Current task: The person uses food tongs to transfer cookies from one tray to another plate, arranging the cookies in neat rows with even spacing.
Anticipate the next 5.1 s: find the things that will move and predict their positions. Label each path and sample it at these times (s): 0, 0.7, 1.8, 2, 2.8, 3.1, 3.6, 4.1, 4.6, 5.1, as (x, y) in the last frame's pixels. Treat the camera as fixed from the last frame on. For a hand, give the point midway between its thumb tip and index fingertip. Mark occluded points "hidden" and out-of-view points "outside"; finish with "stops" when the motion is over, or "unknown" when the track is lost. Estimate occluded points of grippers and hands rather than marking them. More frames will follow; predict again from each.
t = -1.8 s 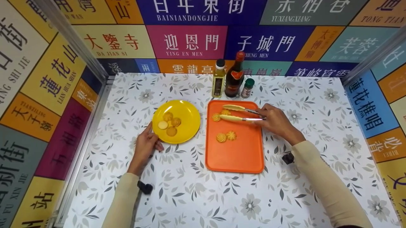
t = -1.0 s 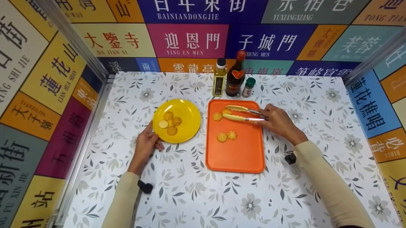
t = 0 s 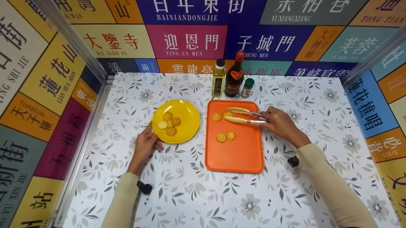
metal tongs with yellow tips: (247, 117) (245, 116) (248, 117) (246, 117) (239, 119) (236, 119) (228, 118) (221, 118) (214, 119) (209, 120)
golden flower-shaped cookie: (228, 115) (227, 114) (230, 115) (228, 116) (221, 118) (217, 118) (210, 118) (202, 118) (196, 119) (191, 121)
right hand: (261, 117) (260, 115) (263, 117) (260, 118) (253, 120) (250, 120) (242, 117) (234, 117) (227, 118) (222, 118)

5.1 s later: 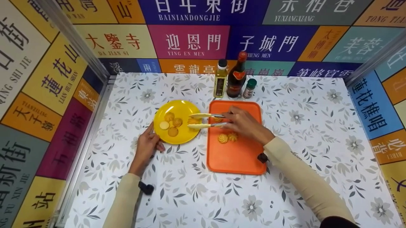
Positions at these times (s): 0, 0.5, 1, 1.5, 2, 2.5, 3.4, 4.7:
metal tongs with yellow tips: (211, 121) (206, 123) (201, 126) (201, 126) (203, 125) (211, 122) (229, 119) (239, 120)
golden flower-shaped cookie: (193, 122) (189, 124) (185, 129) stops
right hand: (224, 119) (221, 122) (217, 125) (216, 125) (221, 123) (226, 121) (242, 119) (251, 120)

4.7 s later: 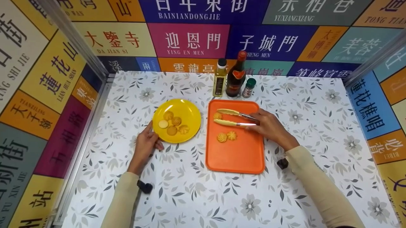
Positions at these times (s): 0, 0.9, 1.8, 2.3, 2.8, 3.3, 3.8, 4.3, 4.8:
metal tongs with yellow tips: (238, 119) (236, 119) (227, 116) (220, 114) (216, 113) (212, 113) (208, 113) (202, 112) (197, 109)
round golden swirl cookie: (218, 117) (217, 116) (208, 114) (203, 113) (198, 112) (194, 112) (190, 113) (184, 111) (180, 109)
right hand: (250, 119) (250, 119) (241, 116) (235, 113) (229, 111) (226, 112) (220, 111) (214, 110) (209, 108)

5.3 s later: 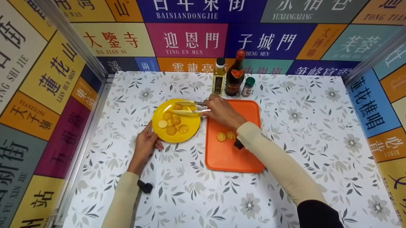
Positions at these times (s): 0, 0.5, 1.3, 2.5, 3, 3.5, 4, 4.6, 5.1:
metal tongs with yellow tips: (193, 108) (194, 108) (207, 111) (231, 122) (235, 127) (242, 135) (245, 139) (250, 139) (251, 139)
right hand: (206, 108) (206, 108) (222, 111) (245, 124) (251, 130) (257, 137) (261, 141) (266, 141) (267, 142)

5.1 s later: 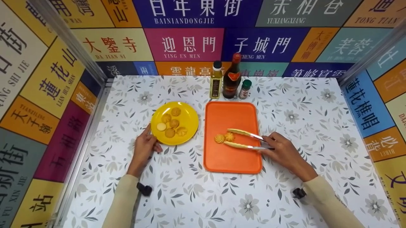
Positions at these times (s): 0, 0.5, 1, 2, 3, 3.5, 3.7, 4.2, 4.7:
metal tongs with yellow tips: (249, 141) (248, 140) (249, 140) (249, 136) (243, 130) (238, 126) (236, 123) (228, 118) (217, 116)
golden flower-shaped cookie: (229, 137) (229, 137) (229, 136) (230, 133) (224, 127) (218, 122) (216, 120) (208, 116) (197, 115)
right hand: (264, 143) (263, 142) (263, 140) (264, 137) (258, 130) (252, 127) (250, 123) (242, 119) (231, 116)

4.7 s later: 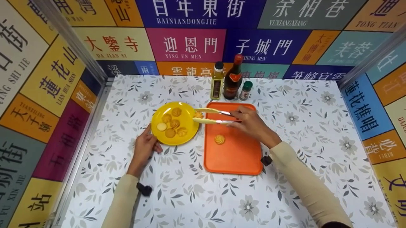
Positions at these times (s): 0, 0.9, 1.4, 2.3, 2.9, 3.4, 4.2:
metal tongs with yellow tips: (218, 117) (205, 117) (202, 117) (198, 117) (202, 118) (209, 118) (221, 122)
golden flower-shaped cookie: (198, 115) (188, 117) (185, 117) stops
right hand: (231, 117) (219, 116) (215, 116) (211, 116) (215, 117) (223, 118) (235, 123)

